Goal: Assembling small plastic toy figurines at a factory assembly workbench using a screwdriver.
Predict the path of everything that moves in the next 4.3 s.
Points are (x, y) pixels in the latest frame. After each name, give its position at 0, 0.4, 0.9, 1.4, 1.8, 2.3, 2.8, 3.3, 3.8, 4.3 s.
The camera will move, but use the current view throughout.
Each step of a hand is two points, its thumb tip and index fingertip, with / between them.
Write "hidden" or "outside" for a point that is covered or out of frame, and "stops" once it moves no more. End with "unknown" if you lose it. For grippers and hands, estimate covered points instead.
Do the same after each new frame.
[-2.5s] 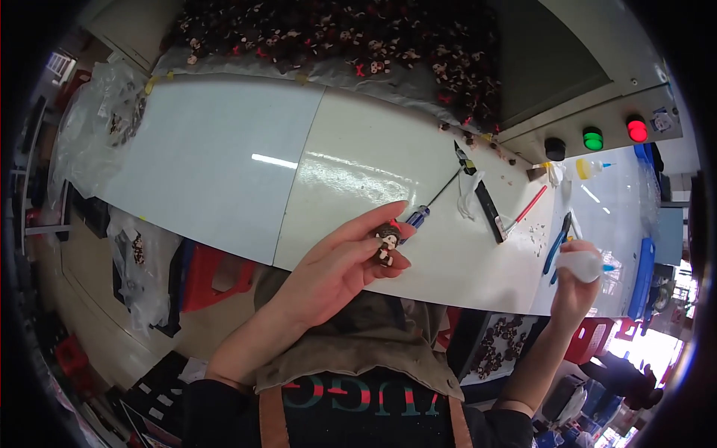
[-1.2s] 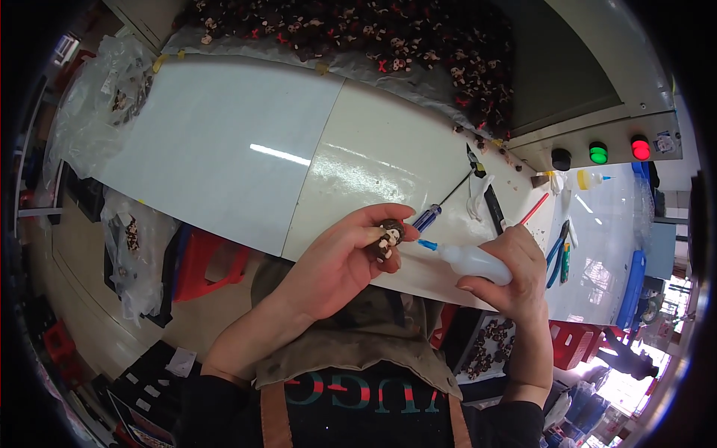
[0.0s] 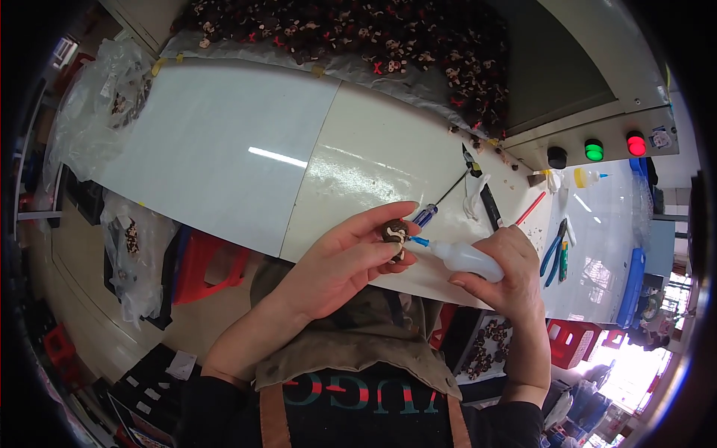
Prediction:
brown monkey figurine with red bow: (395, 239) (390, 235) (427, 230) (462, 235) (455, 236) (483, 248) (485, 245) (485, 246) (487, 250) (481, 253)
white glue bottle with blue tip: (464, 259) (465, 261) (492, 259) (598, 229) (597, 219) stops
left hand: (388, 245)/(409, 207) (390, 251)/(403, 207) (430, 243)/(436, 202) (456, 230)/(465, 204) (444, 217)/(465, 221) (482, 230)/(488, 236) (481, 222)/(487, 237) (480, 223)/(486, 242) (485, 229)/(489, 242) (482, 240)/(475, 244)
right hand: (449, 283)/(474, 251) (453, 282)/(480, 254) (480, 279)/(507, 253) (591, 229)/(594, 218) (592, 217)/(598, 217) (470, 268)/(496, 228) (475, 261)/(500, 229) (473, 265)/(498, 232) (473, 270)/(496, 231) (469, 271)/(489, 236)

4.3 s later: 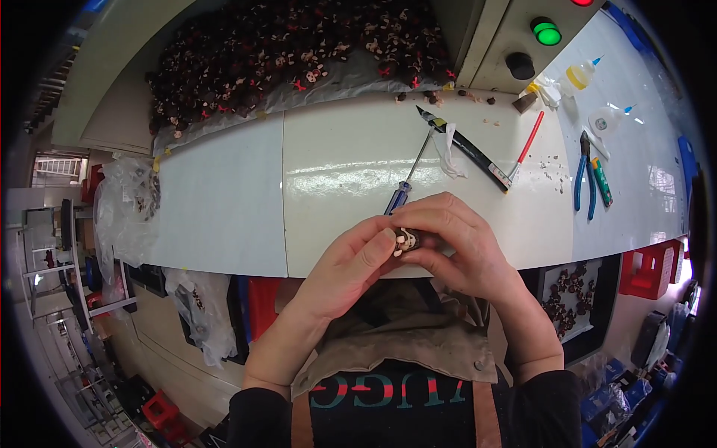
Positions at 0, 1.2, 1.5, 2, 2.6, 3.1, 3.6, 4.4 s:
brown monkey figurine with red bow: (404, 241) (388, 229) (389, 223) (394, 223) (399, 224) (375, 230) (368, 236) (368, 246)
left hand: (379, 232)/(411, 228) (362, 225)/(397, 202) (377, 232)/(386, 192) (378, 234)/(384, 188) (396, 246)/(393, 195) (391, 254)/(369, 203) (384, 260)/(364, 206) (386, 271)/(363, 219)
right hand: (405, 261)/(399, 221) (417, 240)/(415, 199) (420, 230)/(413, 200) (422, 230)/(417, 203) (423, 229)/(420, 203) (406, 248)/(399, 230) (401, 250)/(395, 235) (391, 259)/(393, 248)

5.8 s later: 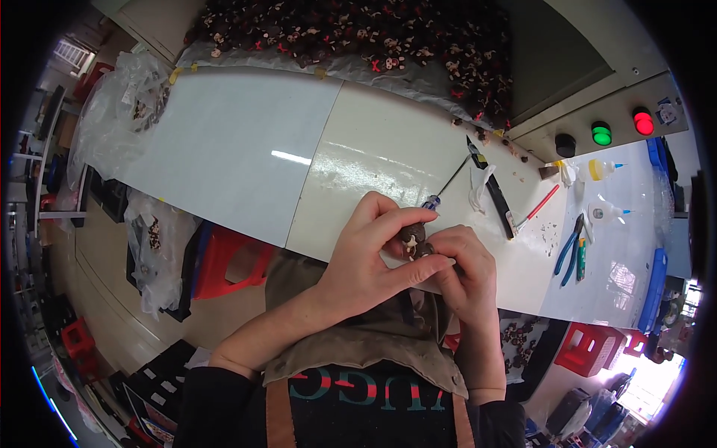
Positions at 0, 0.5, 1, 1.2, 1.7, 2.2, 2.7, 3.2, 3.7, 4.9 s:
brown monkey figurine with red bow: (414, 241) (418, 236) (471, 231) (477, 227) (481, 223) (506, 229) hidden hidden hidden hidden
left hand: (436, 266)/(432, 216) (432, 249)/(433, 222) (457, 213)/(469, 205) (462, 218)/(474, 206) (475, 233)/(478, 197) (495, 249)/(510, 214) (531, 237)/(553, 208) (544, 252)/(546, 225) (548, 250)/(545, 225) (493, 96)/(517, 76)
right hand: (428, 262)/(433, 249) (429, 255)/(433, 244) (479, 247)/(491, 221) (487, 243)/(496, 219) (491, 241)/(503, 216) (512, 250)/(522, 225) (582, 350)/(577, 340) (595, 344)/(593, 342) (604, 292)/(602, 300) (587, 264)/(588, 266)

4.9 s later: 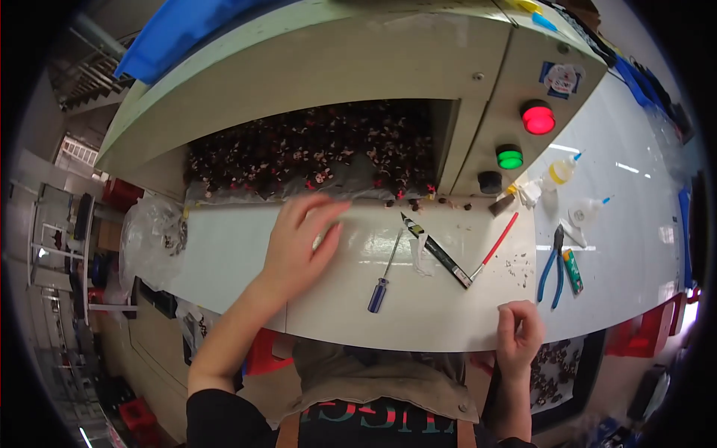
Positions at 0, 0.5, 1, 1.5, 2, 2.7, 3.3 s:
blue-handled screwdriver: (384, 278) (384, 278) (384, 278) (387, 274) (480, 296) (467, 249) (467, 249)
brown monkey figurine with red bow: hidden hidden (317, 164) (334, 260) (332, 283) (330, 291) (344, 293)
left hand: (337, 228)/(345, 206) (359, 136)/(356, 108) (314, 164)/(317, 149) (320, 252)/(334, 240) (317, 274)/(334, 260) (315, 283)/(338, 272) (326, 284)/(348, 274)
right hand: (504, 311)/(505, 313) (485, 320)/(487, 323) (476, 302)/(479, 305) (380, 307)/(381, 293) (480, 295)/(476, 287) (408, 295)/(409, 284) (359, 310)/(359, 298)

